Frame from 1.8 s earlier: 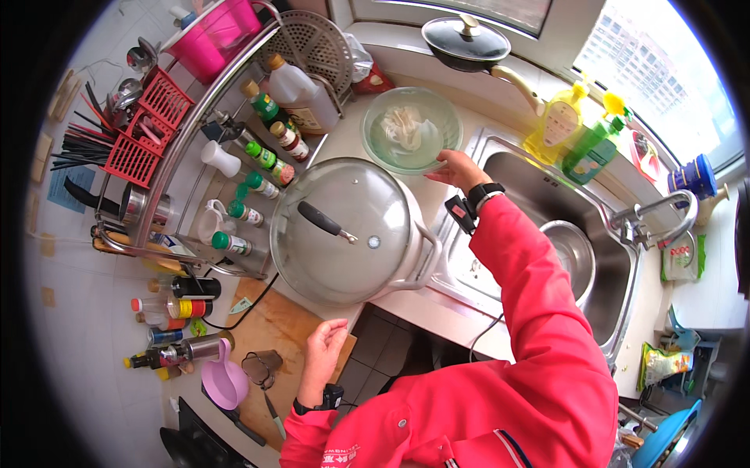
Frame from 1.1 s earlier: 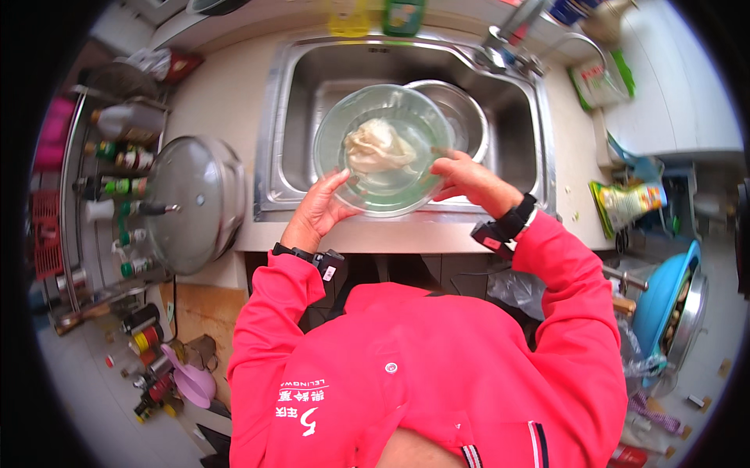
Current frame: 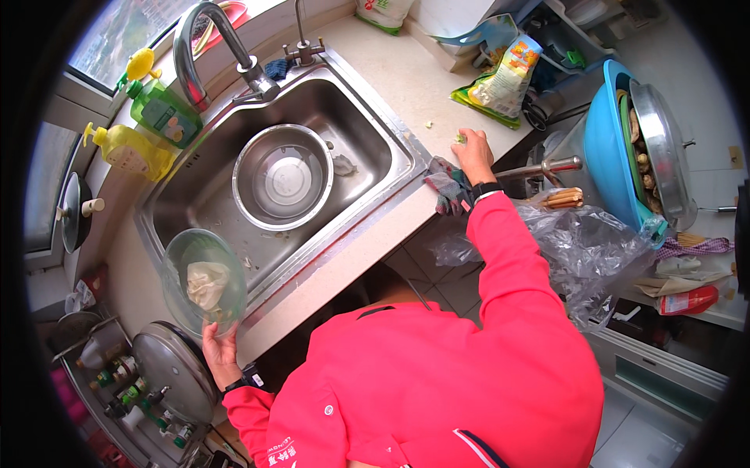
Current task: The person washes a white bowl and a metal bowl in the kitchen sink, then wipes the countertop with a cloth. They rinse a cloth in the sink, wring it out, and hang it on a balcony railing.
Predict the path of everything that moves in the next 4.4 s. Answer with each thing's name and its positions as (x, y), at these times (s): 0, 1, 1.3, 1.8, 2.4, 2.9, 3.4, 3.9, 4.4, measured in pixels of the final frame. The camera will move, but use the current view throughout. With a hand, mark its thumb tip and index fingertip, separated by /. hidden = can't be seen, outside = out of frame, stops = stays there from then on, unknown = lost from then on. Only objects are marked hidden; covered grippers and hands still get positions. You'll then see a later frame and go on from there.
translucent green plastic bowl: (204, 281) (213, 282) (210, 284) (213, 291) (215, 296) (223, 300) (228, 298) (225, 290) (222, 276)
cream white cloth: (206, 284) (217, 284) (214, 288) (217, 294) (217, 296) (224, 298) (229, 298) (227, 287) (224, 277)
blue scouring pad: (277, 69) (277, 69) (277, 69) (277, 69) (277, 69) (279, 61) (204, 7) hidden hidden
small green vegetable scraps: (458, 138) (363, 124) (312, 121) hidden hidden hidden hidden hidden hidden
left hand: (214, 324)/(211, 309) (223, 325)/(219, 306) (222, 327)/(217, 309) (227, 334)/(220, 315) (233, 339)/(223, 321) (241, 341)/(231, 323) (247, 341)/(233, 328) (239, 332)/(230, 317) (231, 322)/(225, 304)
right hand: (457, 146)/(462, 135) (428, 120)/(429, 120) (317, 127)/(314, 120) (311, 164)/(305, 162) (288, 145)/(286, 145) (294, 70)/(285, 63) outside (371, 62)/(371, 62) (473, 205)/(481, 180)

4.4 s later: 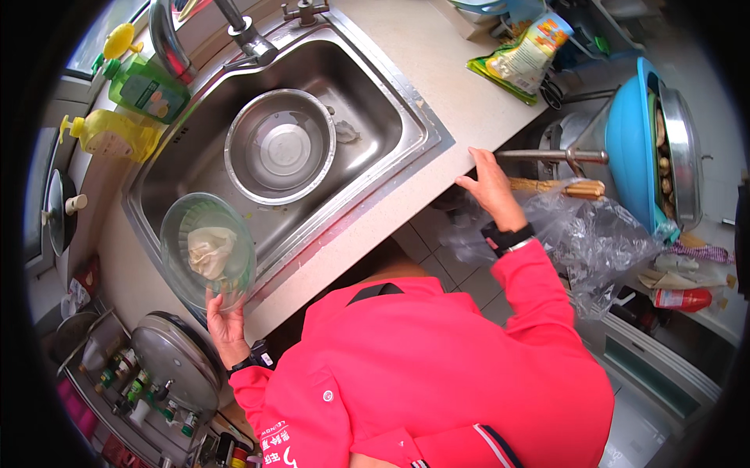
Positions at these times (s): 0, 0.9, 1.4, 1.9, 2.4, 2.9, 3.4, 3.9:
translucent green plastic bowl: (207, 250) (288, 309) (369, 319) (325, 309) (316, 304) (326, 305) (337, 343) (325, 371)
cream white cloth: (210, 252) (292, 312) (370, 315) (324, 306) (315, 299) (324, 302) (339, 342) (331, 374)
gray and pink plaid rag: (437, 155) (437, 155) (437, 155) (373, 205) (370, 199) (398, 214) (413, 286) (408, 267)
left hand: (218, 296)/(212, 278) (301, 359)/(282, 328) (380, 347)/(361, 335) (337, 326)/(323, 321) (329, 319)/(316, 314) (337, 323)/(324, 316) (351, 369)/(335, 357) (346, 394)/(328, 382)
right hand: (462, 175)/(472, 151) (458, 273)/(457, 262) (453, 248)/(452, 236) (381, 198)/(383, 193) (377, 191)/(378, 187) (416, 216)/(417, 206) (426, 271)/(419, 261) (461, 306)/(456, 298)

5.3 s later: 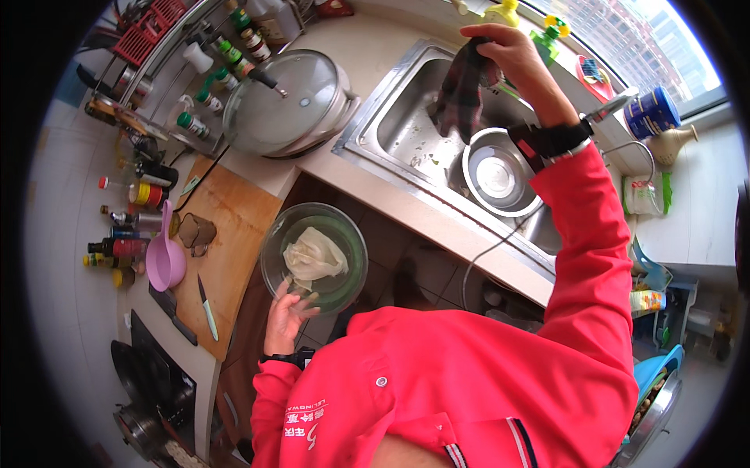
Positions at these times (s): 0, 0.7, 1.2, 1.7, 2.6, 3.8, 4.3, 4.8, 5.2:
translucent green plastic bowl: (314, 259) (297, 279) (300, 282) (313, 237) (354, 206) (352, 173) (318, 225) (296, 237) (298, 261)
cream white cloth: (314, 256) (295, 276) (301, 283) (317, 236) (358, 202) (355, 175) (322, 222) (300, 232) (300, 249)
gray and pink plaid rag: (462, 89) (360, 166) (406, 191) (567, 295) (589, 182) (587, 301) (550, 324) (455, 101) (407, 54)
left hand: (296, 298)/(294, 275) (277, 314)/(279, 292) (275, 315)/(278, 291) (291, 279)/(299, 254) (337, 266)/(337, 244) (318, 210)/(332, 201) (286, 259)/(294, 236) (281, 283)/(279, 262) (291, 297)/(284, 281)
right hand: (482, 48)/(463, 32) (327, 196)/(337, 162) (379, 216)/(380, 194) (557, 287)/(573, 280) (591, 177)/(598, 171) (584, 291)/(596, 300) (555, 320)/(557, 318) (464, 86)/(459, 80) (407, 66)/(405, 48)

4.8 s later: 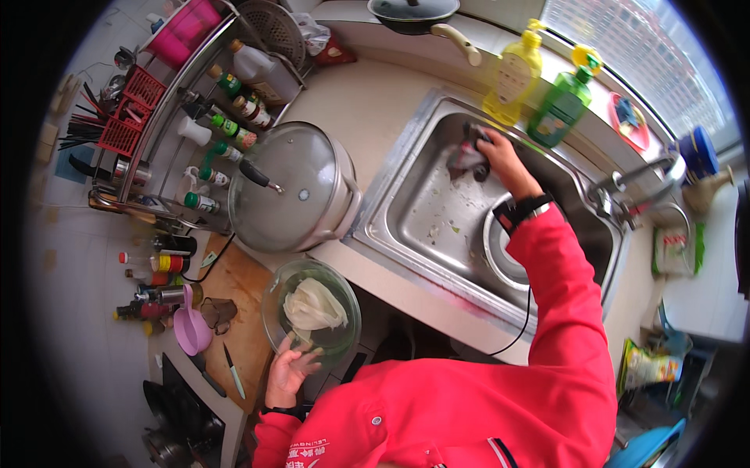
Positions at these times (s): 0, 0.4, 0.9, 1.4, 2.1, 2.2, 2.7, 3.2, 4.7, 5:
translucent green plastic bowl: (311, 310) (312, 331) (308, 328) (306, 340) (311, 338) (313, 339) (312, 367) (310, 388) (311, 374) (313, 379)
cream white cloth: (314, 305) (315, 320) (308, 315) (307, 330) (313, 329) (315, 331) (309, 362) (306, 384) (311, 370) (312, 374)
gray and pink plaid rag: (470, 154) (418, 96) (394, 108) (348, 136) (367, 177) (361, 190) (329, 258) (280, 251) (321, 238) (367, 194)
left hand: (297, 354)/(296, 331) (305, 368)/(301, 348) (303, 366)/(300, 345) (303, 376)/(298, 358) (306, 376)/(303, 355) (306, 378)/(303, 357) (307, 403)/(303, 382) (307, 422)/(303, 403) (307, 408)/(306, 392) (308, 410)/(307, 394)
right hand: (476, 144)/(471, 135) (417, 116)/(413, 95) (404, 129)/(393, 118) (368, 143)/(352, 145) (379, 201)/(367, 198) (371, 218)/(361, 214) (345, 274)/(334, 268) (296, 261)/(284, 254) (335, 246)/(326, 236) (372, 192)/(370, 180)

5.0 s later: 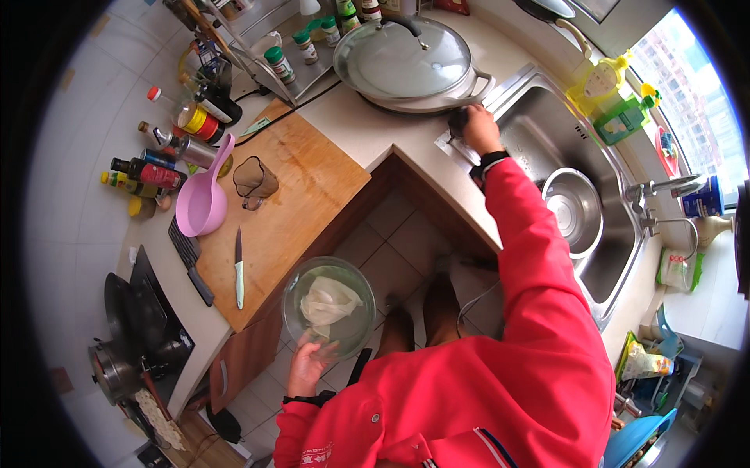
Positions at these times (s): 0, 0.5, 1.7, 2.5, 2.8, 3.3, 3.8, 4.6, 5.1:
translucent green plastic bowl: (328, 308) (338, 289) (370, 263) (379, 261) (375, 266) (408, 245) (511, 203) (565, 200) (563, 185)
cream white cloth: (328, 302) (339, 290) (373, 247) (371, 257) (368, 264) (406, 246) (507, 207) (551, 192) (567, 210)
gray and pink plaid rag: (459, 122) (444, 178) (491, 73) (496, 110) (589, 128) (614, 222) (648, 291) stops
left hand: (314, 346)/(313, 327) (317, 332)/(318, 308) (359, 307)/(350, 281) (360, 305)/(359, 282) (347, 308)/(352, 287) (370, 289)/(378, 257) (475, 232)/(483, 207) (542, 197)/(539, 187) (546, 175)/(540, 174)
right hand: (466, 121)/(466, 111) (454, 197)/(443, 183) (506, 84)/(501, 67) (511, 115)/(501, 110) (602, 137)/(599, 126) (636, 221)/(638, 215) (659, 287)/(671, 281) (561, 216)/(558, 205) (585, 227)/(587, 222)

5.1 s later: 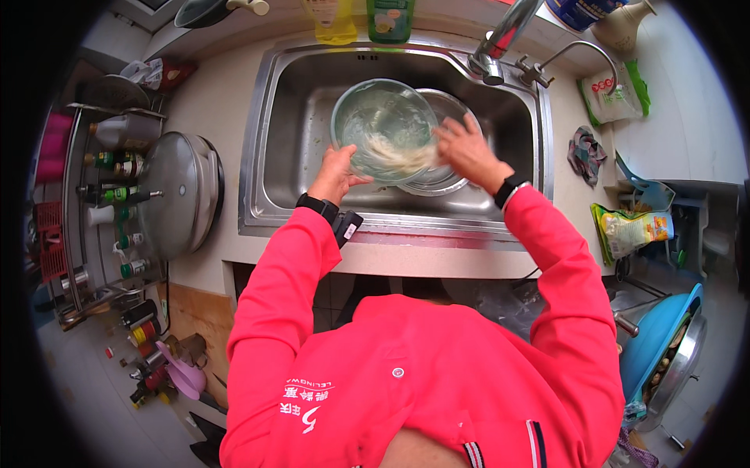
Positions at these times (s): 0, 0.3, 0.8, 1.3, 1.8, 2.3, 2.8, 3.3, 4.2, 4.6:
translucent green plastic bowl: (384, 131) (396, 131) (399, 142) (387, 125) (406, 143) (408, 148) (408, 151) (395, 126) (284, 74) (277, 90)
cream white cloth: (404, 156) (412, 147) (414, 146) (377, 145) (403, 108) (397, 160) (428, 121) (367, 152) (450, 168) (422, 148)
left hand: (354, 145)/(355, 142) (363, 148)/(362, 139) (361, 142)/(359, 129) (354, 138)/(354, 139) (373, 149)/(377, 149) (372, 154)/(371, 141) (373, 155)/(361, 139) (365, 120)/(347, 110) (246, 99)/(221, 82) (245, 124)/(247, 120)
right hand: (440, 154)/(440, 146) (397, 179)/(398, 164) (433, 173)/(426, 166) (374, 178)/(367, 162) (410, 132)/(406, 126) (413, 173)/(415, 172) (447, 105)/(447, 100) (382, 168)/(380, 164) (450, 157)/(453, 155) (459, 158)/(457, 144)

